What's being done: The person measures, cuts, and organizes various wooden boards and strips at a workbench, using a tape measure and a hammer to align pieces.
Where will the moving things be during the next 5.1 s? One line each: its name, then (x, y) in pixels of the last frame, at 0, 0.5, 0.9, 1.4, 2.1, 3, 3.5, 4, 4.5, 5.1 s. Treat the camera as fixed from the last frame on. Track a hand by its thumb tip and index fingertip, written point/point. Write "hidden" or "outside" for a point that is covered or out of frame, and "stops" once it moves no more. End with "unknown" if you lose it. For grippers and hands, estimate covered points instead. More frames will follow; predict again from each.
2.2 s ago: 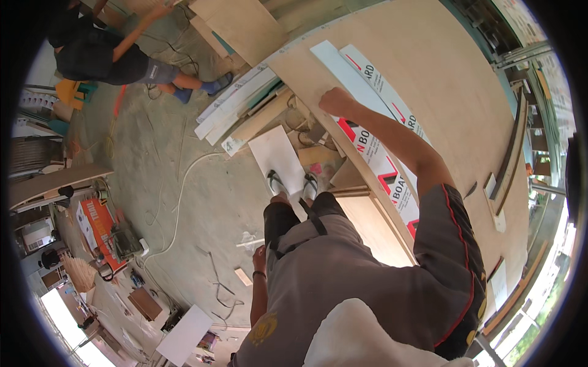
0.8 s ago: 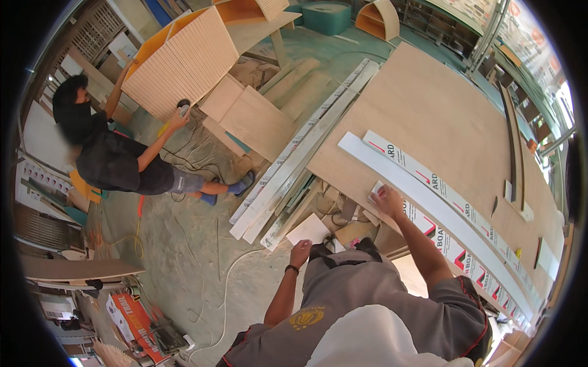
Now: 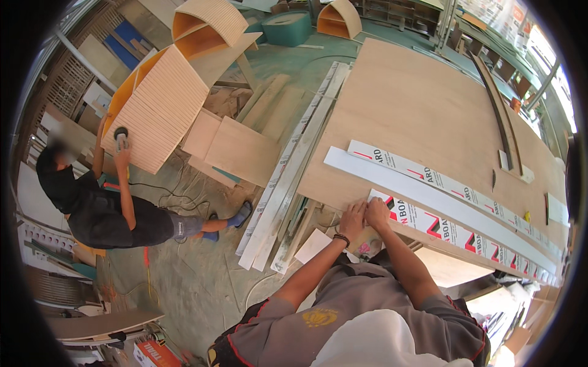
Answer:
red and black printed protective film: (462, 239) (457, 234) (476, 241) (501, 247) (512, 282) (531, 280) (554, 275) (548, 288) hidden hidden
left hand: (364, 218)/(365, 200) (375, 221)/(369, 205) (381, 218)/(371, 208) (406, 225)/(400, 208) unknown
right hand: (367, 205)/(372, 203) (402, 204)/(398, 207) (453, 230)/(457, 231) (464, 237)/(469, 237) (524, 311)/(521, 315) (530, 293)/(530, 293) (534, 269)/(535, 270) (545, 293)/(545, 294) (544, 272)/(544, 274) unknown

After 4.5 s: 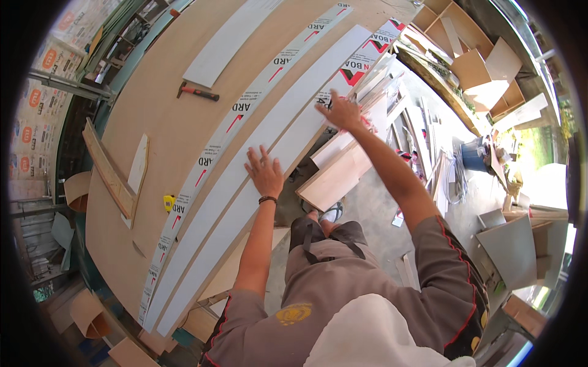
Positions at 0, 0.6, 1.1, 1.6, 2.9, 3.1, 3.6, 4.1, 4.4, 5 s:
long white board strip: (248, 197) (248, 197) (248, 197) (248, 197) (247, 205) (231, 227) (224, 235) (219, 234) (228, 224) (200, 263)
red and black printed protective film: (347, 96) (421, 41) (399, 54) (445, 25) hidden hidden hidden hidden hidden hidden
clear protective film with black print: hidden hidden hidden hidden hidden hidden (224, 235) (219, 234) (228, 224) (200, 263)
right hand: (323, 105)/(338, 94) (437, 32)/(441, 33) (370, 52)/(381, 47) (438, 18)/(440, 20) (311, 162)/(290, 143) (298, 176)/(267, 162) (292, 149)/(285, 145) (274, 158)/(269, 144) (271, 172)/(263, 156) (229, 226)/(216, 217)

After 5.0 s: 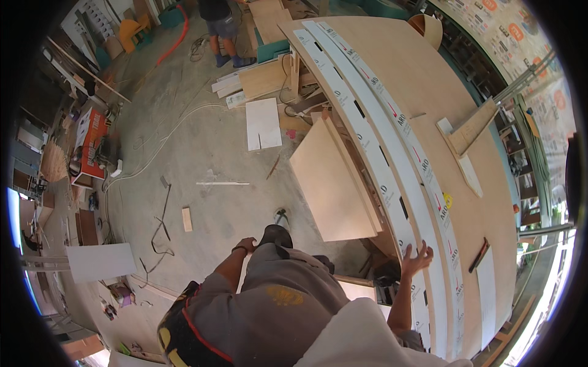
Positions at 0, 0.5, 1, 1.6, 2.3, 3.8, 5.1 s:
long white board strip: (385, 182) (366, 232) stops
clear protective film with black print: (385, 182) (376, 173) (376, 173) (376, 173) (325, 56) (357, 121) (398, 301)
left hand: (260, 244)/(257, 240) (238, 184)/(235, 186) (224, 173)/(224, 178) (229, 139)/(230, 145) (286, 38)/(291, 34) (322, 69)/(326, 61) (368, 127)/(378, 116)
right hand: (411, 247)/(424, 242) (338, 113)/(339, 115) (304, 37)/(304, 38) (301, 38)/(302, 38) (299, 34)/(305, 39) (332, 92)/(333, 96) (400, 339)/(397, 341)

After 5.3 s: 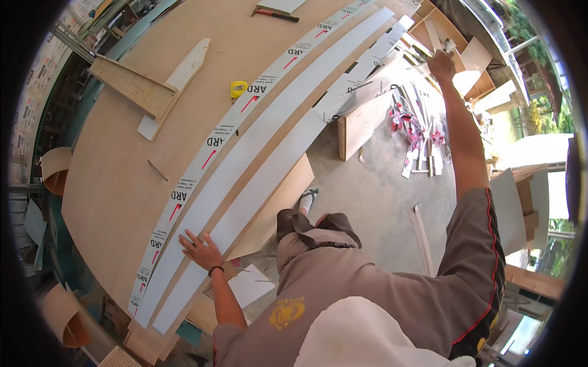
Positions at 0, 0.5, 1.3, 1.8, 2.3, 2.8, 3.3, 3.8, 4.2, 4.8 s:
clear protective film with black print: (372, 84) (337, 113) (386, 50) (380, 56) (419, 32) (398, 38) (444, 41) (446, 119) (433, 106) (401, 79)
left hand: (203, 234)/(186, 230) (287, 140)/(269, 128) (306, 115)/(291, 104) (377, 70)/(363, 55) (375, 70)/(360, 54) (399, 45)/(388, 28) (402, 44)/(391, 28) (401, 43)/(390, 28) (414, 49)/(404, 35) (409, 83)/(412, 85)
right hand: (429, 56)/(434, 56) (317, 123)/(319, 116) (416, 38)/(417, 41) (378, 60)/(376, 54) (441, 20)/(445, 21) (398, 37)/(396, 32) (456, 33)/(457, 34) (441, 116)/(442, 118) (447, 93)/(447, 101) (419, 85)/(411, 82)

